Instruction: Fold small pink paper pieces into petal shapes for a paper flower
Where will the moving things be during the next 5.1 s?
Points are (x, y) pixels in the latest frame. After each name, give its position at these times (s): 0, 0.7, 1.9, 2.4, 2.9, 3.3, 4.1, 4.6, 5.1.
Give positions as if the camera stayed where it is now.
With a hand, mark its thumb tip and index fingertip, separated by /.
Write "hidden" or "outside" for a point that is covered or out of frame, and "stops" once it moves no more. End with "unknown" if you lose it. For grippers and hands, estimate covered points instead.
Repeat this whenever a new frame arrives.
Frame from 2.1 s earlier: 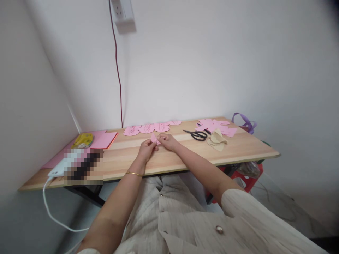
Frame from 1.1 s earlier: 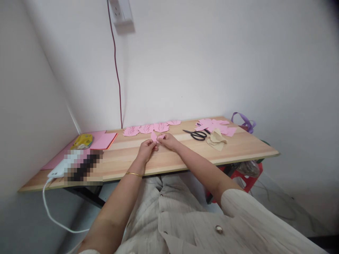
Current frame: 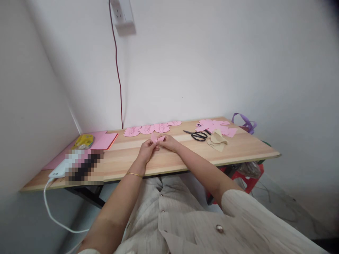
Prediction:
right hand: (157, 143)/(157, 141) (157, 143)/(158, 142) (158, 142)/(158, 141) (158, 138)/(159, 142) (157, 139)/(159, 140) (158, 140)/(159, 141) (157, 141)/(157, 134) (156, 142)/(157, 141) (157, 141)/(156, 141)

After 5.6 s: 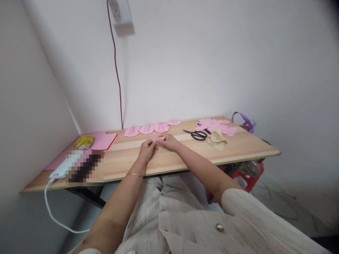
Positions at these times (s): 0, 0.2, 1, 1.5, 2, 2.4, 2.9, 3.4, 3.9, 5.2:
right hand: (157, 142)/(158, 142) (157, 141)/(157, 139) (158, 142)/(157, 142) (159, 144)/(159, 143) (160, 142)/(161, 141) (160, 141)/(161, 141) (159, 142)/(160, 138) (161, 137)/(160, 134) (157, 143)/(158, 141) (158, 139)/(159, 141)

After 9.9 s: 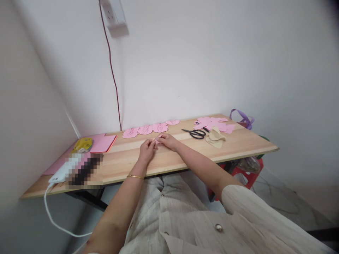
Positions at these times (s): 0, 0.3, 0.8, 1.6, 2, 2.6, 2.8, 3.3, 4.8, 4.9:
right hand: (156, 140)/(156, 141) (156, 140)/(156, 141) (162, 131)/(160, 135) (157, 138)/(157, 143) (157, 136)/(157, 143) (155, 141)/(156, 142) (156, 142)/(157, 142) (156, 143)/(157, 142) (156, 141)/(158, 142) (156, 140)/(159, 142)

